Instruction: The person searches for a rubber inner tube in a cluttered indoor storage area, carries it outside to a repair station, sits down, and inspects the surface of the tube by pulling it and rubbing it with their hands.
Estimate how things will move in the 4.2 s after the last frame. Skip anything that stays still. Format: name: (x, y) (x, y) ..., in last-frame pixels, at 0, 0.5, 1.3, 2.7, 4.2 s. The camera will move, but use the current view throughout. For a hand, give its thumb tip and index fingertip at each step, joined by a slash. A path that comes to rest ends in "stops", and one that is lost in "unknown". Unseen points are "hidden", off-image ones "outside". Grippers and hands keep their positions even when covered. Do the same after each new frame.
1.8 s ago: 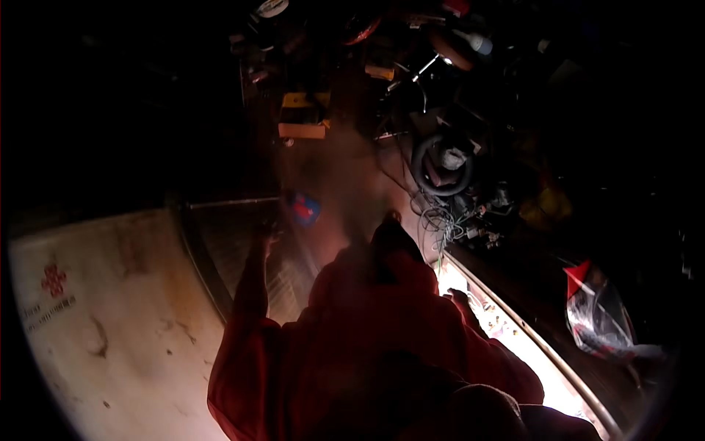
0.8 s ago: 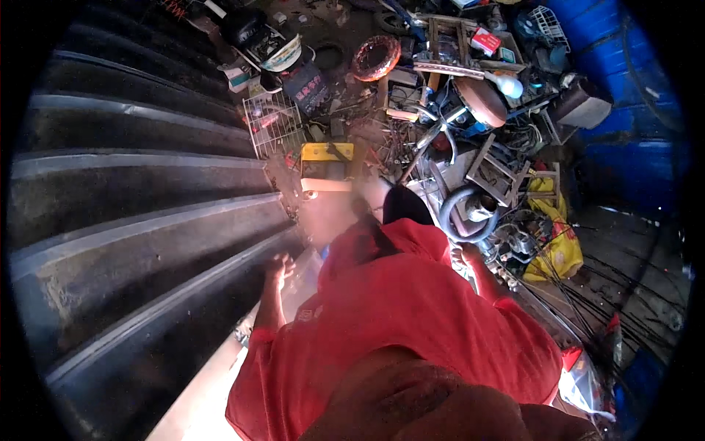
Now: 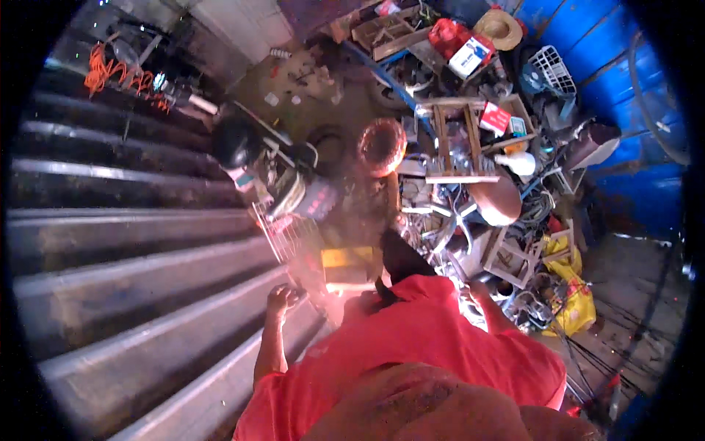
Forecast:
left hand: (288, 288)/(288, 285) (285, 201)/(285, 196) (232, 74)/(234, 73) outside outside
right hand: (466, 282)/(462, 283) (470, 248)/(468, 247) (443, 166)/(436, 168) (404, 76)/(401, 76) outside

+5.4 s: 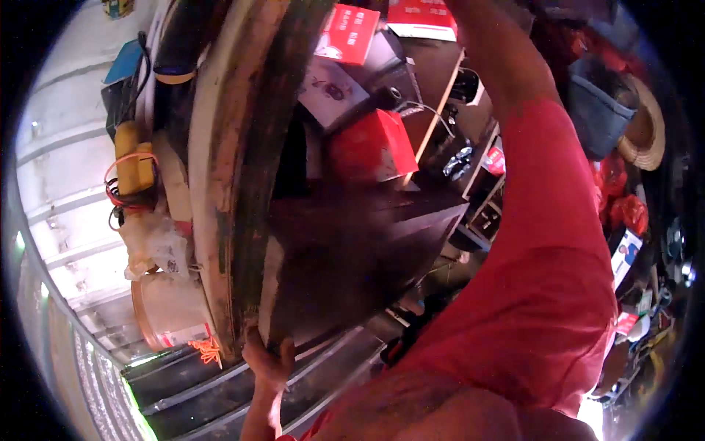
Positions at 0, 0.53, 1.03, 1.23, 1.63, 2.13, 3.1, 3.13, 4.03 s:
plastic-wrapped inner tube package: hidden hidden (506, 11) (500, 72) (527, 136) (531, 246) (477, 400) (471, 401) (447, 408)
left hand: (287, 339)/(260, 323) (288, 344)/(259, 327) (289, 334)/(255, 316) (289, 334)/(254, 313) (286, 333)/(255, 314) (283, 329)/(253, 307) (281, 324)/(241, 305) (283, 325)/(243, 305) (291, 321)/(252, 317)
right hand: outside outside (554, 10)/(495, 0) (565, 76)/(510, 75) (612, 148)/(560, 133) (548, 258)/(536, 233) (487, 387)/(487, 382) (482, 388)/(483, 383) (451, 406)/(453, 402)

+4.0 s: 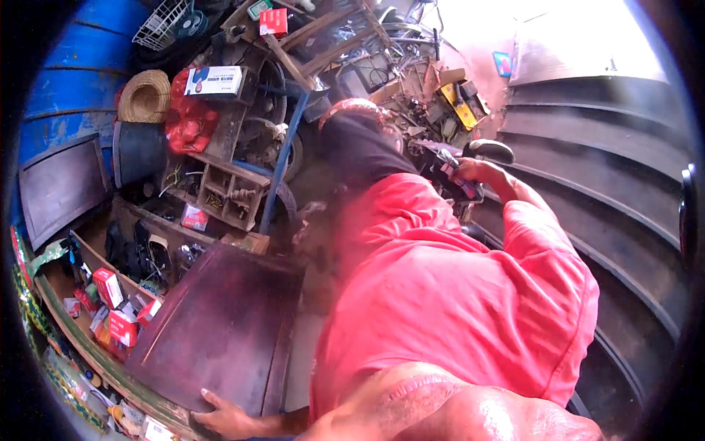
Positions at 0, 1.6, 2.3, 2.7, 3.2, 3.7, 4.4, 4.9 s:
plastic-wrapped inner tube package: (454, 176) (527, 173) (543, 35) (562, 67) (559, 31) outside outside outside
left hand: (203, 390)/(201, 413) outside outside outside outside outside outside outside
right hand: (446, 172)/(444, 172) (526, 172)/(524, 170) (545, 34)/(542, 35) (562, 68)/(559, 69) (557, 30)/(555, 31) outside outside outside

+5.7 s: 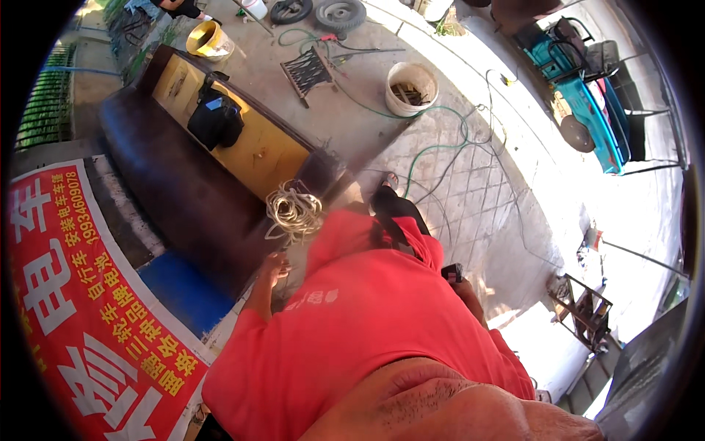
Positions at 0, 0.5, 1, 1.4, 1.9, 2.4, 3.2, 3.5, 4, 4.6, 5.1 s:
plastic-wrapped inner tube package: (452, 273) (485, 189) (388, 57) (347, 28) (346, 29) (316, 37) (324, 31) (330, 37) (327, 44) (333, 45) (333, 45)
torn black rubber inner tube: (291, 10) (291, 10) (291, 10) (291, 10) (291, 10) (291, 10) (291, 10) (291, 10) (291, 10) (293, 10) outside
left hand: (285, 251)/(286, 254) (293, 181)/(293, 186) (270, 109)/(271, 113) (275, 76)/(276, 81) outside (311, 10)/(312, 10) (325, 12)/(325, 14) (320, 11)/(321, 12) (310, 15)/(309, 18) (298, 19)/(297, 15) outside
right hand: (447, 284)/(450, 276) (484, 175)/(484, 173) (382, 39)/(380, 41) (345, 11)/(344, 11) (343, 16)/(344, 18) (307, 31)/(310, 37) (325, 24)/(326, 24) (328, 28)/(330, 27) (323, 35)/(326, 36) (323, 36)/(326, 35) (324, 25)/(326, 27)

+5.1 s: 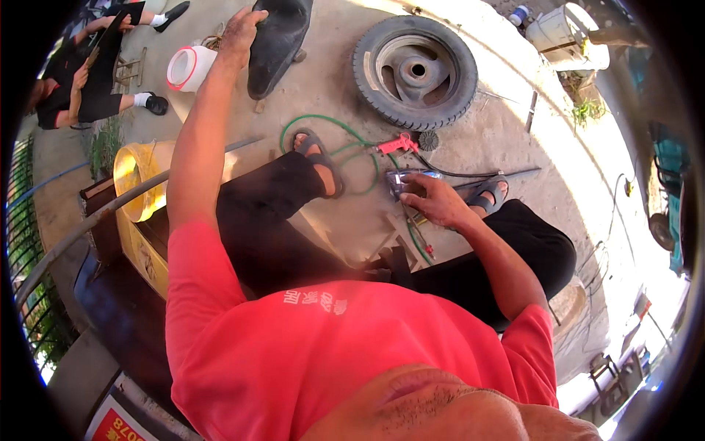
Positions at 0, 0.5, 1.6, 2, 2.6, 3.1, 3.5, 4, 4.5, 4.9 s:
torn black rubber inner tube: (278, 42) (418, 102) (414, 136) (405, 126) (407, 130) (418, 134) (402, 153) (388, 151) (379, 125) (392, 131)
left hand: (262, 13)/(267, 13) (259, 69)/(300, 54) (303, 63)/(319, 60) (268, 52)/(292, 45) (248, 46)/(276, 51) (247, 46)/(274, 50) (267, 44)/(286, 62) (269, 44)/(293, 47) (279, 40)/(300, 39) (356, 54)/(359, 49)
right hand: (406, 198)/(405, 181) (515, 133)/(499, 117) (510, 153)/(506, 135) (525, 142)/(515, 128) (506, 139)/(496, 131) (537, 139)/(522, 126) (529, 130)/(514, 124) (518, 126)/(501, 120) (502, 129)/(494, 119) (450, 161)/(465, 112)

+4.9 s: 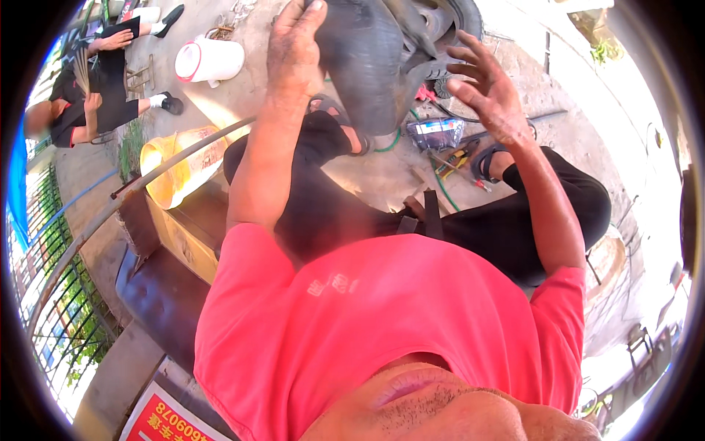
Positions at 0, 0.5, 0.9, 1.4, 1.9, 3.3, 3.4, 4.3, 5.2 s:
torn black rubber inner tube: (380, 61) (439, 63) (482, 90) (468, 80) (431, 73) (385, 64) (386, 63) (395, 60) (475, 98)
left hand: outside (445, 56)/(438, 42) (413, 63)/(394, 23) (336, 6)/(353, 10) (282, 14)/(304, 9) (227, 18)/(264, 5) (228, 18)/(263, 4) (245, 18)/(278, 5) (404, 87)/(390, 75)
right hand: (450, 84)/(460, 38) (472, 56)/(465, 47) (536, 66)/(519, 64) (570, 61)/(559, 55) (551, 48)/(537, 42) (524, 50)/(511, 38) (525, 51)/(516, 41) (526, 43)/(508, 35) (520, 72)/(495, 44)

